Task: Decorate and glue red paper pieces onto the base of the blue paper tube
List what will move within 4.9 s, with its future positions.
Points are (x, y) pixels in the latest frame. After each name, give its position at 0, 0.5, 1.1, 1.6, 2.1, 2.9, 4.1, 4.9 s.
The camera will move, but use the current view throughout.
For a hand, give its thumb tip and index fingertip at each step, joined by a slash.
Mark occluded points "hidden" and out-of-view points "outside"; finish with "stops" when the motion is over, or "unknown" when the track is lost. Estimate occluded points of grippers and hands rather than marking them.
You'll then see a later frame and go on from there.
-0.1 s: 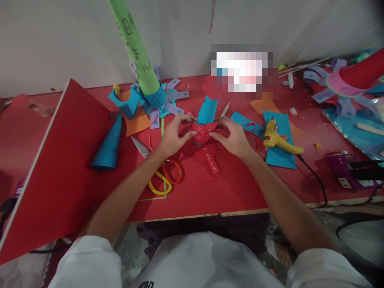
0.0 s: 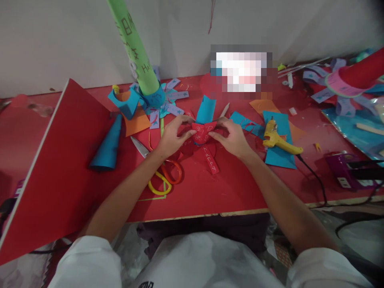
left hand: (198, 132)/(193, 123) (197, 130)/(193, 128) (197, 131)/(192, 130) (199, 134)/(197, 131) (199, 134)/(199, 131) (199, 136)/(199, 133) (194, 129)/(187, 122) (190, 123)/(185, 124)

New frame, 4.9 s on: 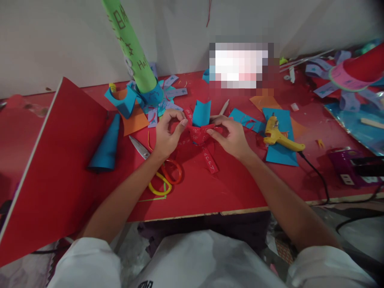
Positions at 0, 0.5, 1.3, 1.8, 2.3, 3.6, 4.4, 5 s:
left hand: (187, 121)/(183, 123) (173, 115)/(182, 111) (176, 113)/(175, 126) (183, 116)/(178, 117) (175, 111)/(176, 127) (190, 127)/(186, 123) (195, 131)/(188, 122) (199, 135)/(198, 116)
right hand: (206, 131)/(211, 131) (206, 131)/(212, 130) (207, 131)/(212, 131) (207, 131)/(211, 130) (207, 131)/(212, 131) (207, 131)/(211, 131) (206, 131)/(207, 129) (203, 132)/(203, 120)

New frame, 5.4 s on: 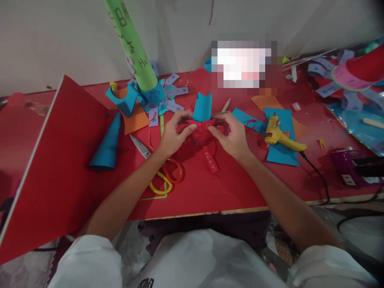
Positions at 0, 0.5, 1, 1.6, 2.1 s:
blue paper tube with red decorations: (203, 105) (204, 101) (201, 93) (196, 102) (193, 105)
left hand: (197, 126)/(193, 118) (195, 127)/(193, 123) (197, 125)/(191, 113) (197, 129)/(196, 109) (196, 124)/(191, 113)
right hand: (209, 127)/(210, 121) (212, 118)/(215, 116) (203, 129)/(206, 111) (199, 132)/(201, 114) (198, 133)/(199, 117)

